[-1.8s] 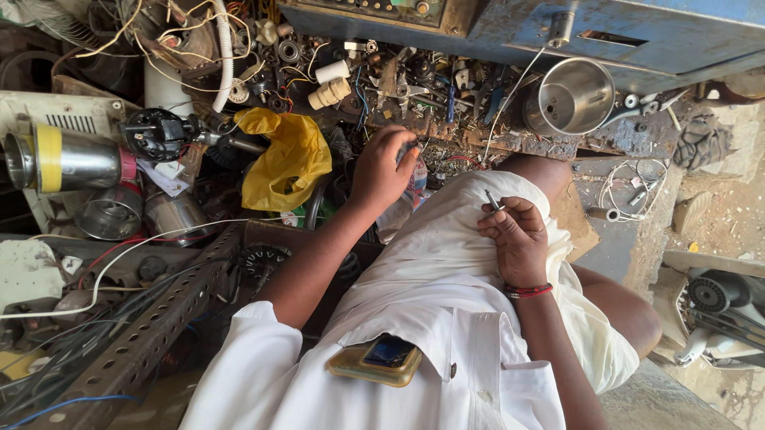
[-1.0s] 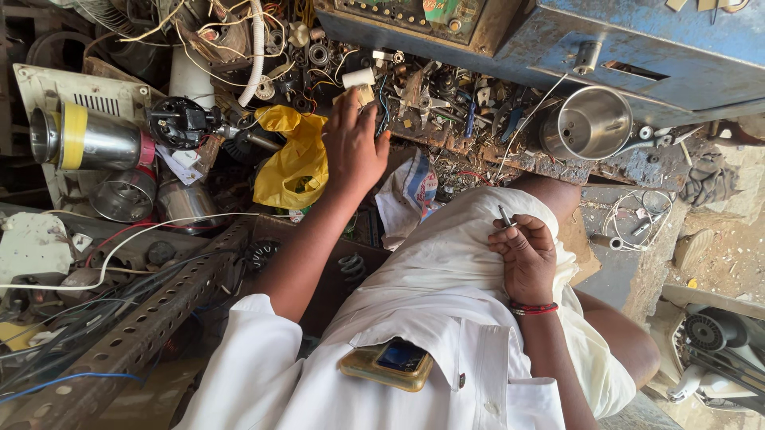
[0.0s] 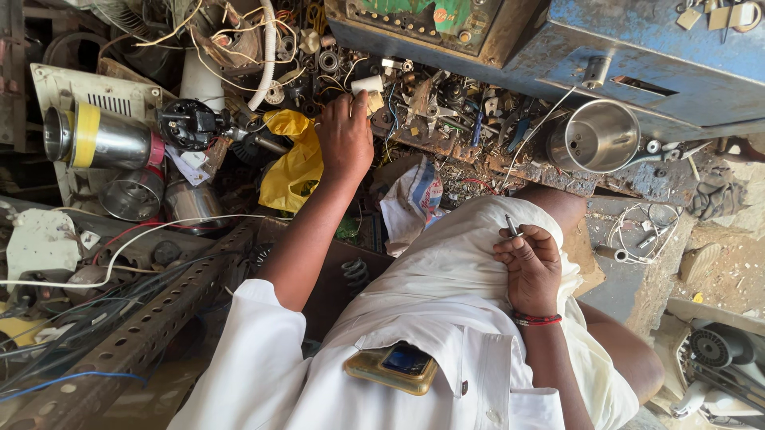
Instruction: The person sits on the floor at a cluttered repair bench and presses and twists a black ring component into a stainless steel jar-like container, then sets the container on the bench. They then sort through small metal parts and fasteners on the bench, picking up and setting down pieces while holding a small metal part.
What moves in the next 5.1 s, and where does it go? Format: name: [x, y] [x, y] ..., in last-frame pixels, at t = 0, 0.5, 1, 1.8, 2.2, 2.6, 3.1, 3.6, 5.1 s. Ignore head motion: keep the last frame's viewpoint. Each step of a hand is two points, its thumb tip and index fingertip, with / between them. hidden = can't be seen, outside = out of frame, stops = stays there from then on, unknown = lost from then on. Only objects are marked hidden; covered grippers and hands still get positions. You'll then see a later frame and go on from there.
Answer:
cream plastic pipe fitting: [373, 103] [346, 91] [353, 117] [413, 144] [442, 155] [490, 137] [513, 112] [502, 111] [502, 111]
left hand: [367, 118]/[363, 84] [354, 87]/[351, 74] [342, 106]/[356, 105] [407, 155]/[411, 129] [432, 169]/[437, 142] [472, 140]/[487, 120] [499, 120]/[510, 94] [440, 116]/[421, 75] [409, 128]/[393, 94]

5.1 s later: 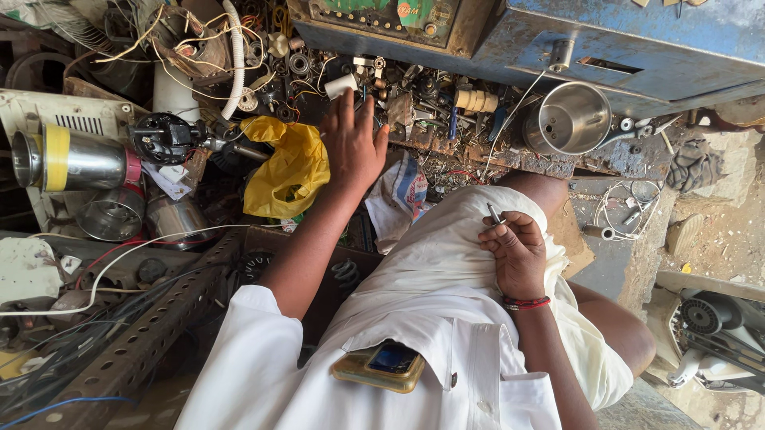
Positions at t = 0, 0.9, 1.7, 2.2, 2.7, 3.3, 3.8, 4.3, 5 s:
left hand: [388, 126]/[369, 92] [374, 89]/[355, 61] [363, 97]/[347, 71] [344, 107]/[342, 77] [352, 110]/[354, 83] [328, 72]/[308, 39] [316, 76]/[289, 39] [315, 81]/[293, 49] [321, 65]/[302, 40]

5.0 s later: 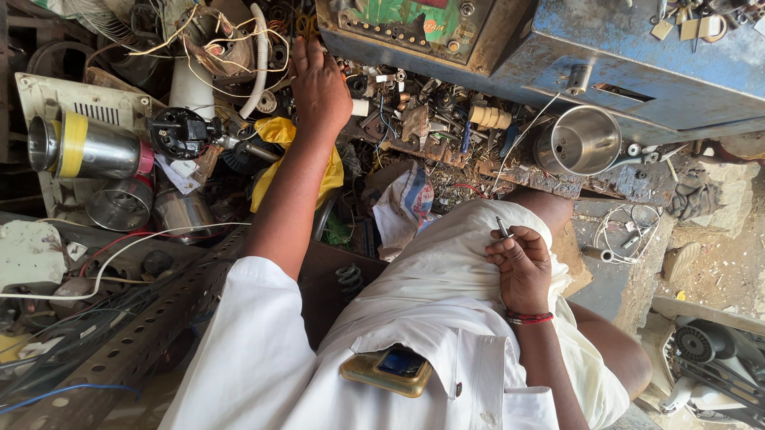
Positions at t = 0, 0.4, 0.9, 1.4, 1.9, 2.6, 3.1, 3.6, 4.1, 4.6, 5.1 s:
small steel shaft: [502, 227] [501, 228] [501, 228] [497, 227] [495, 228] [478, 230] [460, 234] [464, 237] [470, 243] [474, 242] [477, 244]
small metal bushing: hidden hidden hidden hidden hidden [434, 202] [450, 224] [458, 230] [467, 239] [471, 240] [475, 243]
left hand: [338, 72]/[321, 47] [332, 73]/[317, 44] [328, 68]/[312, 38] [310, 39]/[308, 29] [312, 49]/[305, 31] [426, 205]/[438, 196] [439, 228]/[456, 219] [454, 237]/[466, 227] [468, 249]/[481, 236] [469, 249]/[480, 232] [476, 257]/[477, 239]
right hand: [511, 240]/[513, 228] [510, 240]/[513, 228] [509, 239]/[511, 227] [506, 240]/[508, 227] [504, 239]/[506, 226] [488, 244]/[490, 230] [473, 248]/[472, 231] [474, 248]/[476, 235] [479, 253]/[479, 239] [486, 257]/[484, 239] [487, 254]/[488, 241]

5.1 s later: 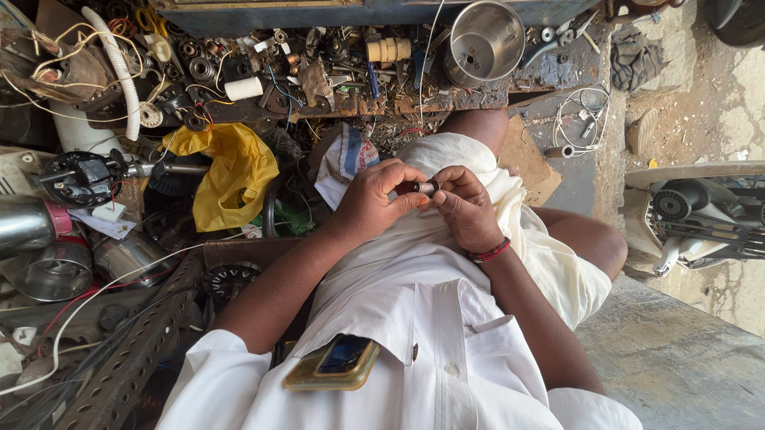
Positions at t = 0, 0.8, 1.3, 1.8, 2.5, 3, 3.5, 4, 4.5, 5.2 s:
small steel shaft: [429, 188] [433, 184] [433, 187] [434, 185] [433, 179] [432, 179] [434, 179] [447, 175] stops
small metal bushing: [424, 188] [427, 185] [428, 187] [430, 185] [438, 180] [437, 180] [441, 179] [452, 176] stops
left hand: [427, 201]/[422, 183] [423, 196]/[420, 181] [430, 199]/[427, 183] [425, 194]/[426, 178] [340, 96]/[335, 91] [275, 69]/[266, 63] [265, 51]/[253, 30] [338, 153]/[334, 151] [434, 179]/[423, 185] [419, 165]/[408, 171]
right hand: [442, 194]/[439, 180] [448, 189]/[443, 175] [448, 190]/[442, 176] [449, 188]/[442, 175] [453, 182]/[448, 170] [452, 182]/[446, 171] [454, 181]/[449, 168] [466, 180]/[459, 164] [466, 180]/[458, 164] [461, 186]/[457, 171]

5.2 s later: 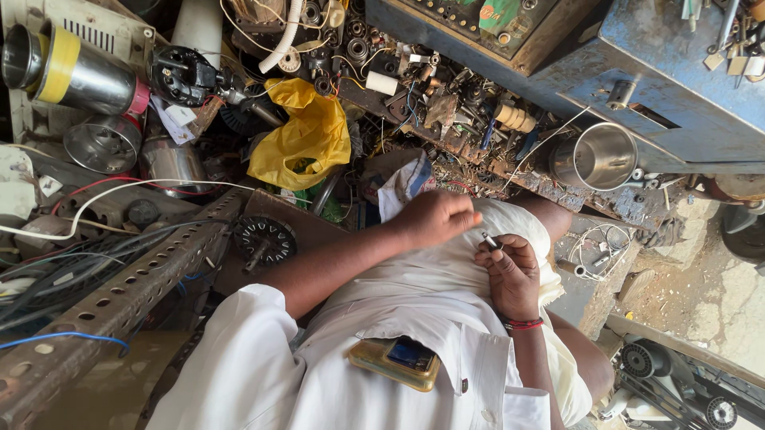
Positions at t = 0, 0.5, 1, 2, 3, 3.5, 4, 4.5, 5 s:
yellow plastic bag: [304, 136] [304, 136] [304, 136] [304, 136] [327, 120] [329, 127] [324, 121] [319, 115] [319, 115]
left hand: [478, 218]/[463, 218] [396, 91]/[375, 54] [374, 58]/[344, 14] [392, 71]/[364, 26] [354, 147]/[357, 123] [340, 164]/[339, 164] [376, 153]/[366, 149] [387, 122]/[382, 107] [410, 111]/[399, 76]

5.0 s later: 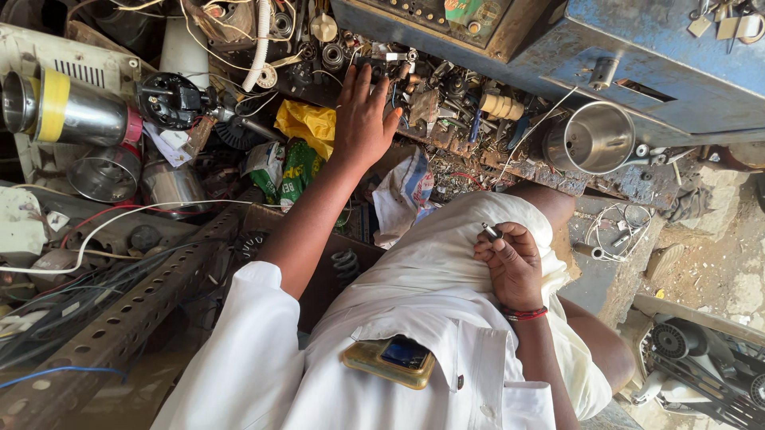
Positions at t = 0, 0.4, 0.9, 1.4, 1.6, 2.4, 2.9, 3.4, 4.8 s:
white corrugated hose: [263, 42] [263, 42] [263, 42] [263, 42] [263, 42] [263, 42] [279, 30] stops
left hand: [399, 108]/[384, 75] [386, 112]/[371, 74] [326, 79]/[296, 47] [334, 123]/[331, 109] [340, 124]/[333, 108] [308, 86]/[279, 62] [270, 72]/[254, 44] [271, 74]/[256, 46] [270, 77]/[258, 53]

